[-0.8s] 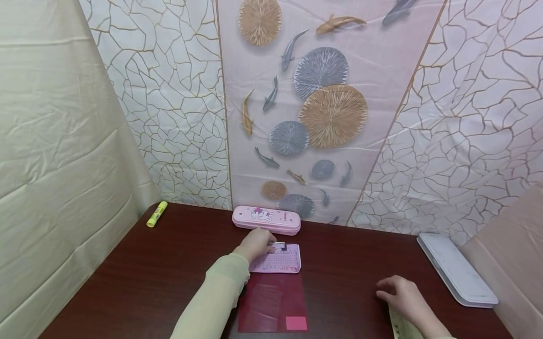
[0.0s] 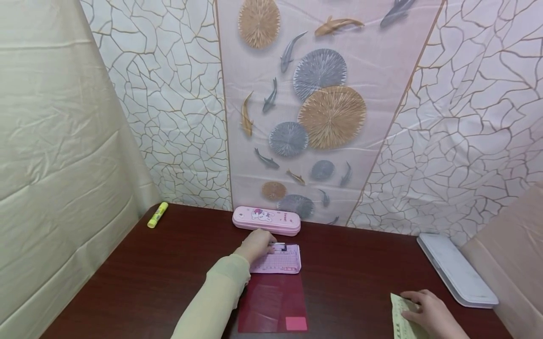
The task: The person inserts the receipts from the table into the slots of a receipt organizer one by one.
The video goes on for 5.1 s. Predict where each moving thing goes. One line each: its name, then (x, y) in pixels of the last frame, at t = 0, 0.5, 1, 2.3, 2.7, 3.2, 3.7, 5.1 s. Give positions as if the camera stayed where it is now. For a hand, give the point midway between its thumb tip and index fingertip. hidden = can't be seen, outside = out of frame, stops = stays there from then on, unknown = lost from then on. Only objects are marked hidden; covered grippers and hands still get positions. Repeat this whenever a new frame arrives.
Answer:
yellow paper receipt: (409, 322) (399, 326) (385, 323) (353, 297) (335, 293) (309, 284) (295, 275) (275, 268)
right hand: (403, 302) (400, 302) (400, 301) (377, 281) (359, 276) (335, 270) (322, 263) (300, 262)

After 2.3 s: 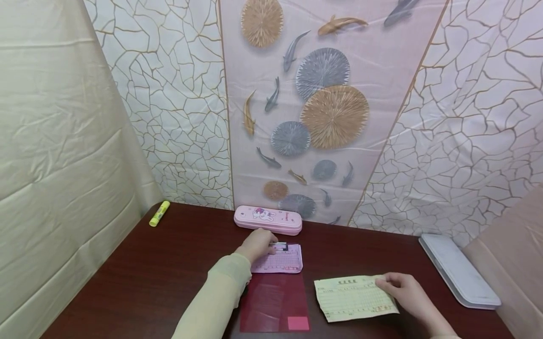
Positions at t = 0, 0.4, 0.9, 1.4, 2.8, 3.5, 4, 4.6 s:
yellow paper receipt: (355, 298) (337, 293) (311, 284) (297, 275) (277, 267) (274, 268) (273, 265) (274, 261)
right hand: (379, 281) (361, 276) (336, 270) (323, 263) (301, 261) (299, 265) (297, 262) (293, 258)

